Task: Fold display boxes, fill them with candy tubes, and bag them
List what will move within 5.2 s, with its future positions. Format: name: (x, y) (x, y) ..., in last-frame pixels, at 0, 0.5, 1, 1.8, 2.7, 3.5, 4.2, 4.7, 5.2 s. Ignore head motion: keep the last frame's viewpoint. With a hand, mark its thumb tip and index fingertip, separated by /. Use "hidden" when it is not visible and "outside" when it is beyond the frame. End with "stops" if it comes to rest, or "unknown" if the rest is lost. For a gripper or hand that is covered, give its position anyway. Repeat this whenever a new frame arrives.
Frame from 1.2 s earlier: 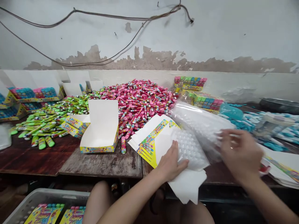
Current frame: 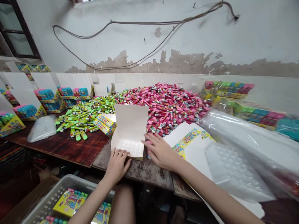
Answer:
yellow display box with white lid: (129, 136) (138, 130) stops
yellow display box with white lid: (107, 120) (107, 120) (107, 120) (107, 120) (107, 120) (107, 120) (107, 120) (107, 120) (119, 121)
yellow display box with white lid: (103, 128) (103, 128) (103, 128) (103, 128) (103, 128) (103, 128) (103, 128) (103, 128) (110, 131)
stack of clear plastic trays: (234, 171) (233, 169) (241, 173) stops
clear dimpled plastic tray: (129, 148) (137, 140) stops
clear dimpled plastic tray: hidden hidden hidden (193, 151) (178, 149) (180, 150) (180, 155) (133, 122) hidden
clear dimpled plastic tray: hidden hidden hidden (196, 154) (180, 151) (182, 152) (197, 151) (215, 148) (210, 153)
left hand: (131, 158)/(132, 153) (203, 178)/(196, 155) (246, 188)/(220, 157) (194, 153)/(199, 150) (194, 165)/(192, 151) (199, 167)/(195, 155) (182, 171)/(184, 148) (131, 125)/(134, 122) (116, 109)/(111, 112)
right hand: (150, 150)/(142, 143) (256, 196)/(241, 181) (266, 187)/(256, 186) (217, 179)/(212, 179) (199, 171)/(192, 170) (202, 169)/(195, 169) (210, 160)/(203, 162) (253, 149)/(237, 151) (229, 149)/(218, 151)

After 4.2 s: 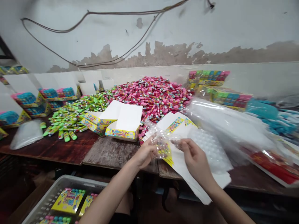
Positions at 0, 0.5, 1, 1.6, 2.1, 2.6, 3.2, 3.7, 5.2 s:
yellow display box with white lid: (100, 118) (100, 118) (106, 118) (101, 122) (86, 125) (76, 125) (77, 124) (76, 124) outside
yellow display box with white lid: (94, 127) (94, 127) (97, 129) (95, 134) (82, 139) (79, 146) (81, 146) (85, 145) (89, 128)
clear dimpled plastic tray: (157, 141) (117, 117) hidden hidden hidden hidden hidden hidden hidden
clear dimpled plastic tray: (172, 136) (185, 131) (182, 136) (187, 136) (185, 138) (153, 123) (122, 144) (121, 149) (111, 167)
left hand: (158, 154)/(161, 134) (114, 120)/(117, 117) (101, 107)/(97, 111) (101, 122)/(101, 124) (79, 132)/(94, 128) (89, 143)/(90, 139) (86, 135)/(77, 124) (81, 140)/(78, 134) (37, 129)/(35, 128)
right hand: (180, 141)/(177, 145) (209, 127)/(202, 131) (194, 129)/(189, 133) (194, 133)/(189, 136) (192, 134)/(187, 138) (165, 126)/(163, 128) (122, 142)/(122, 141) (123, 142)/(123, 141) (96, 146)/(101, 143)

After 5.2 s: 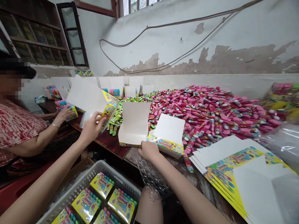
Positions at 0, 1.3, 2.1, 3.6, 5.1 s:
yellow display box with white lid: (93, 105) (101, 120) (106, 121) (168, 138) (173, 137)
yellow display box with white lid: (134, 128) (142, 124) stops
clear dimpled plastic tray: (152, 175) hidden (139, 135) hidden hidden
left hand: (107, 120)/(104, 118) (114, 138)/(112, 137) (114, 139)/(113, 138) (166, 161)/(170, 164) (180, 140)/(173, 139)

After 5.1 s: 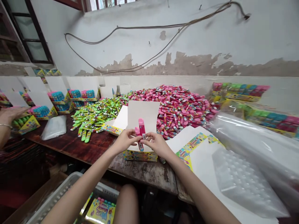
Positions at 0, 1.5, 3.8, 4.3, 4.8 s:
pink candy tube: (139, 138) (127, 146) stops
pink candy tube: (143, 130) (133, 145) stops
pink candy tube: hidden hidden hidden (132, 126) (129, 132)
pink candy tube: hidden hidden (184, 145) (149, 130) (135, 133)
left hand: (144, 137)/(140, 136) (127, 150)/(128, 146) unknown
right hand: (141, 140)/(142, 139) (130, 152)/(136, 150) (185, 138)/(186, 142) (151, 124)/(151, 127) (134, 131)/(135, 135)

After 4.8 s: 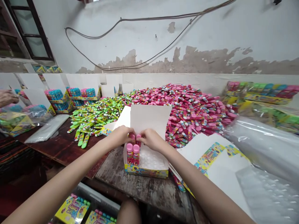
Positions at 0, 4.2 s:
yellow display box with white lid: (147, 144) (156, 158)
pink candy tube: (132, 139) (133, 155)
pink candy tube: (139, 140) (141, 157)
left hand: (132, 139)/(135, 137) (138, 172)/(139, 153)
right hand: (138, 138)/(139, 142) (176, 160)/(172, 166)

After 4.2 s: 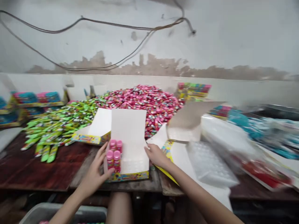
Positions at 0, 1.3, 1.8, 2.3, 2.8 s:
yellow display box with white lid: (128, 149) (124, 153) (123, 153) (119, 153) (119, 153)
pink candy tube: (110, 161) (106, 176) (104, 171) stops
pink candy tube: hidden hidden (152, 123) (107, 136) (88, 147)
pink candy tube: hidden hidden (159, 126) (122, 135) (109, 155)
left hand: (113, 165)/(113, 149) (111, 179)/(112, 170) (101, 165)/(106, 154) (105, 146)/(106, 139) (82, 146)/(91, 141)

